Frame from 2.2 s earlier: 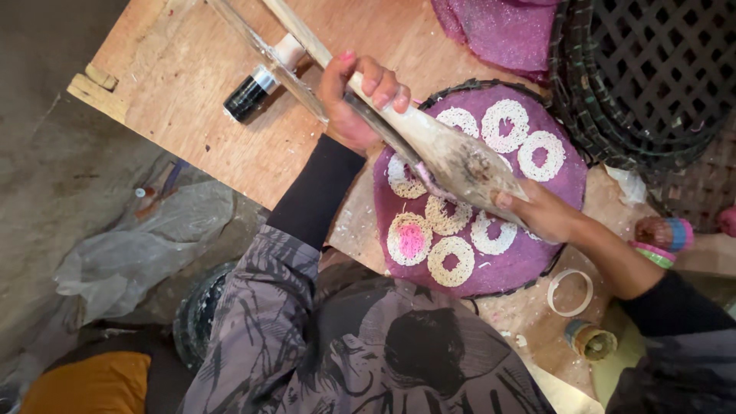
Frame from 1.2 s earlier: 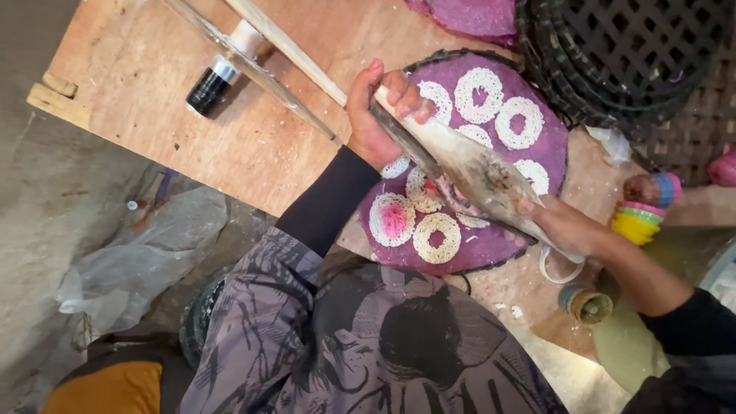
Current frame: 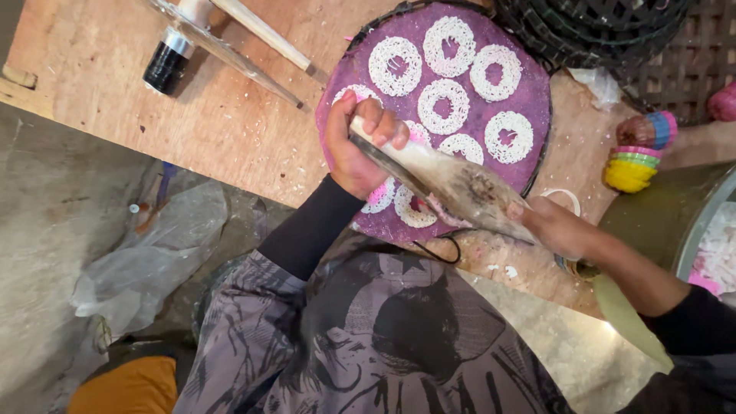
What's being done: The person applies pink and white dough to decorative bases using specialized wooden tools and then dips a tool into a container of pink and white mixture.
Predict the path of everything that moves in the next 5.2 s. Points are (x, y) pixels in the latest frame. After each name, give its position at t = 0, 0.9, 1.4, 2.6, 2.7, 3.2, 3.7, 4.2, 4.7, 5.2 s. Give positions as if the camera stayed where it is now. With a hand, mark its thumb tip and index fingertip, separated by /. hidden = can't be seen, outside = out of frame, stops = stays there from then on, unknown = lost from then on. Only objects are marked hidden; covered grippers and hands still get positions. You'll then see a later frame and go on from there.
wooden press handle with white plunger: (466, 187) (511, 179) (692, 203) (604, 121) (567, 122) (560, 129) (509, 143) (471, 140) (435, 145) (433, 140)
wooden press barrel with red can: (425, 195) (466, 180) (635, 179) (550, 122) (518, 125) (504, 121) (459, 149) (431, 160) (400, 159) (392, 144)
round tray with purple mesh and dough rings: (435, 124) (435, 124) (433, 134) (428, 137) (425, 133) (445, 123) (426, 136) stops
left hand: (348, 92)/(363, 130) (375, 82)/(411, 79) (472, 243)/(481, 230) (359, 213)/(367, 214) (355, 247)/(370, 243) (378, 215)/(397, 208) (422, 90)/(399, 11) (293, 2)/(365, 68) (289, 53)/(319, 101) (278, 30)/(323, 85)
right hand: (510, 209)/(531, 231) (524, 234)/(520, 221) (653, 267)/(583, 222) (597, 201)/(540, 174) (577, 201)/(529, 170) (558, 203)/(525, 161) (528, 201)/(507, 202) (523, 171)/(498, 196) (478, 170)/(489, 185) (472, 165)/(476, 165)

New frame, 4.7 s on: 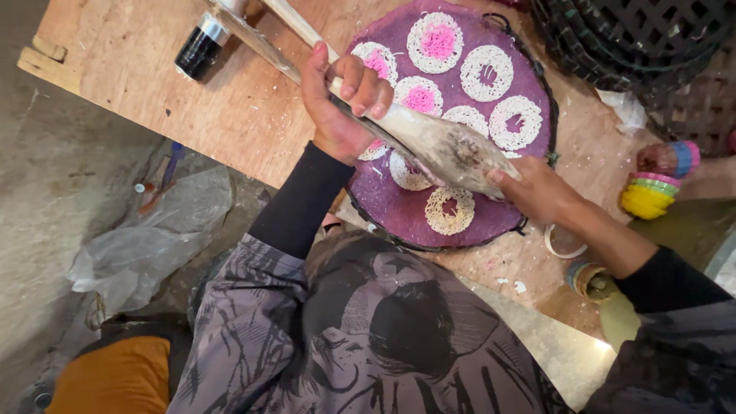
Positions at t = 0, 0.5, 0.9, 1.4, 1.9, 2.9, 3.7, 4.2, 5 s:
wooden press handle with white plunger: (451, 147) (448, 141) (430, 146) (540, 179) (566, 261) (735, 364) (603, 228) (731, 241) outside
wooden press barrel with red can: (414, 159) (408, 144) (387, 158) (463, 209) (473, 220) (476, 203) (487, 257) (643, 328) outside
left hand: (311, 47)/(337, 97) (302, 24)/(343, 80) (439, 188)/(456, 111) (471, 179)/(467, 160) (460, 275)/(483, 255) (485, 250)/(520, 215) (543, 240)/(545, 203) (679, 277)/(702, 250) outside
right hand: (492, 175)/(503, 190) (486, 169)/(490, 169) (508, 195)/(491, 181) (543, 110)/(567, 86) (533, 270)/(565, 231) outside (625, 246)/(596, 219) outside outside

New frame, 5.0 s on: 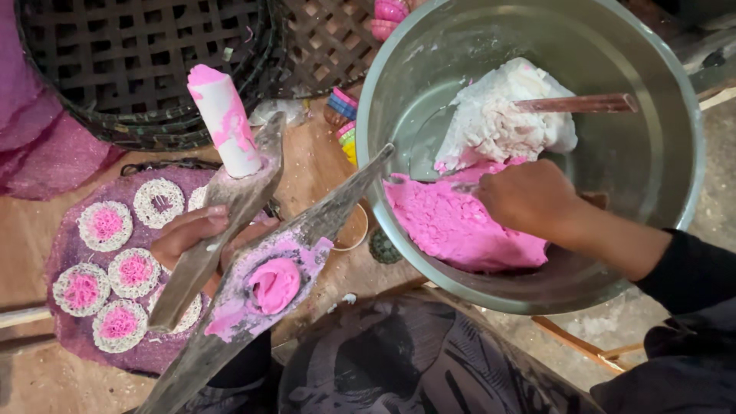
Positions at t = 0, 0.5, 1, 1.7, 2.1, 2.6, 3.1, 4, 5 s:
wooden press handle with white plunger: (239, 190) (241, 187) (299, 160) (273, 169) (178, 183) outside (208, 267) (179, 258) (300, 182)
wooden press barrel with red can: (274, 285) (291, 269) (367, 246) (340, 220) (213, 234) outside (77, 339) (137, 321) (269, 193)
wooden press with black can: (21, 330) (21, 330) (21, 330) (21, 330) (21, 330) (21, 330) (21, 330) (21, 330) outside
pink dough spatula: (535, 195) (501, 224) (580, 312) (453, 276) (509, 282) (503, 291) (503, 291) hidden hidden
left hand: (216, 273)/(204, 221) (284, 239)/(238, 240) (359, 206)/(348, 203) (323, 180)/(268, 180) (245, 211)/(187, 199) outside/(79, 388) (116, 332)/(86, 317) (122, 354)/(76, 344) outside
right hand: (485, 195)/(499, 203) (476, 224)/(484, 215) (576, 303)/(588, 286) (461, 272)/(470, 255) (527, 288)/(524, 271) (291, 331)/(283, 301) (217, 290)/(204, 272) (230, 344)/(227, 298) (287, 282)/(295, 239)

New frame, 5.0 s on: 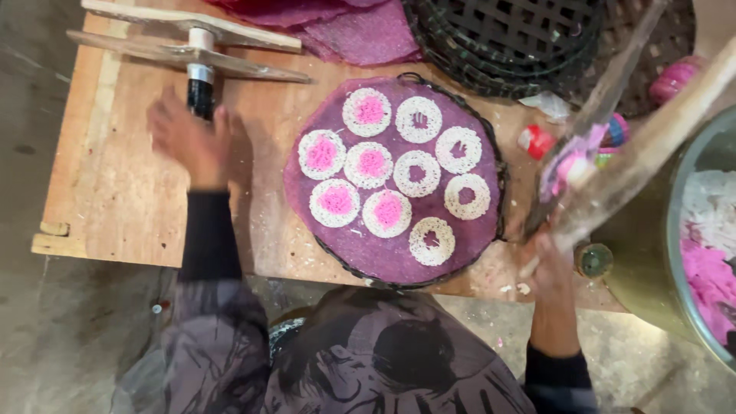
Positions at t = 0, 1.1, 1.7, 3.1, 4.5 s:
wooden press handle with white plunger: (627, 167) (599, 100) (717, 236) (407, 203) (405, 201)
wooden press barrel with red can: (569, 159) (559, 102) (669, 180) (372, 223) (368, 221)
wooden press with black can: (201, 60) (200, 84) stops
round tray with purple mesh and dough rings: (394, 182) (397, 188) (420, 171) (402, 177) (402, 177)
left hand: (227, 113)/(174, 95) (370, 287)/(356, 277) (316, 259)/(299, 216) (190, 140)/(288, 108) (223, 133)/(274, 172)
right hand: (541, 239)/(537, 207) (549, 171)/(533, 157) (648, 284)/(607, 228) (471, 237)/(453, 236) (466, 219)/(460, 231)

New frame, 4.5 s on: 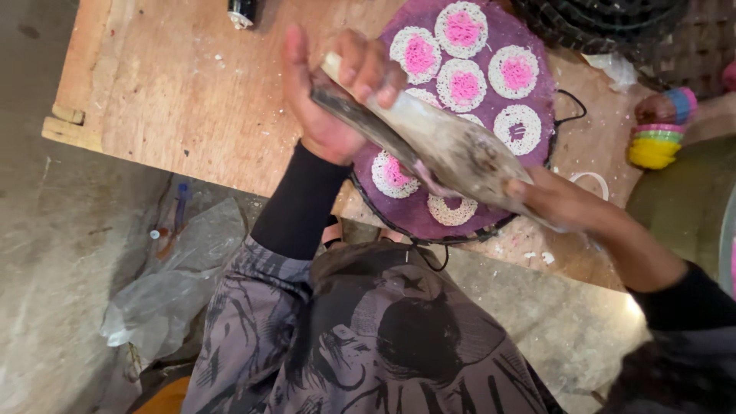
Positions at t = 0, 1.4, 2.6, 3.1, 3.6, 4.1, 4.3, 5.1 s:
wooden press handle with white plunger: (460, 152) (550, 185) (507, 145) (492, 139) (506, 138) (521, 132) (521, 125) (629, 221)
wooden press barrel with red can: (416, 167) (512, 188) (470, 142) (458, 142) (468, 131) (485, 123) (487, 113) (527, 209)
left hand: (292, 29)/(339, 88) (480, 51)/(485, 102) (413, 17)/(426, 67) (397, 32)/(404, 72) (470, 71)/(484, 94) (465, 158)/(465, 150) (462, 157)/(456, 142) (526, 193)/(540, 181)
right hand: (511, 185)/(496, 199) (586, 219)/(573, 239) (544, 170)/(542, 182) (531, 162)/(544, 190) (550, 174)/(546, 198) (558, 174)/(550, 188) (562, 173)/(555, 192) (689, 134)/(706, 109)

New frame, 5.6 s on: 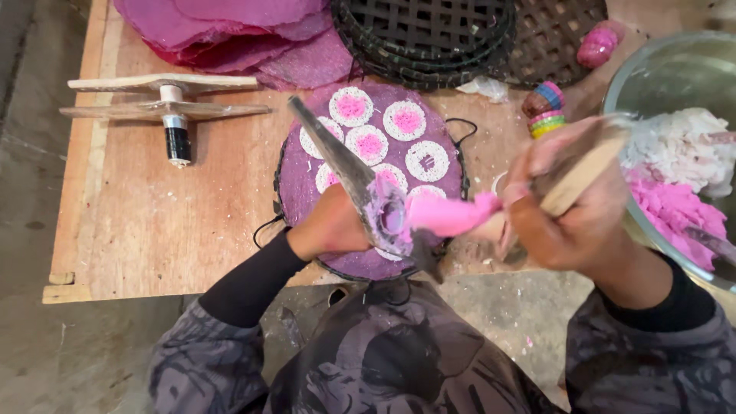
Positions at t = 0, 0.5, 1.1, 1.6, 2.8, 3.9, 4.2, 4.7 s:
wooden press handle with white plunger: (535, 201) (499, 151) (440, 217) (448, 234) (535, 106) (579, 86) (582, 85) (588, 93)
wooden press barrel with red can: (385, 215) (385, 213) (333, 168) (338, 156) (536, 191) (586, 162) (597, 159) (612, 168)
pink dough spatula: (713, 244) (713, 244) (713, 244) (713, 244) outside (718, 299) outside (650, 231)
left hand: (397, 235)/(396, 204) (402, 198)/(405, 149) (343, 159)/(354, 163) (354, 169)/(356, 156) (529, 148)/(530, 114) (585, 132)/(588, 95) (602, 129)/(601, 100) (608, 142)/(610, 136)
right hand: (523, 181)/(547, 157) (599, 126)/(566, 140) (493, 191)/(477, 149) (451, 201)/(463, 185) outside (721, 271)/(718, 259) outside (713, 238)/(726, 215)

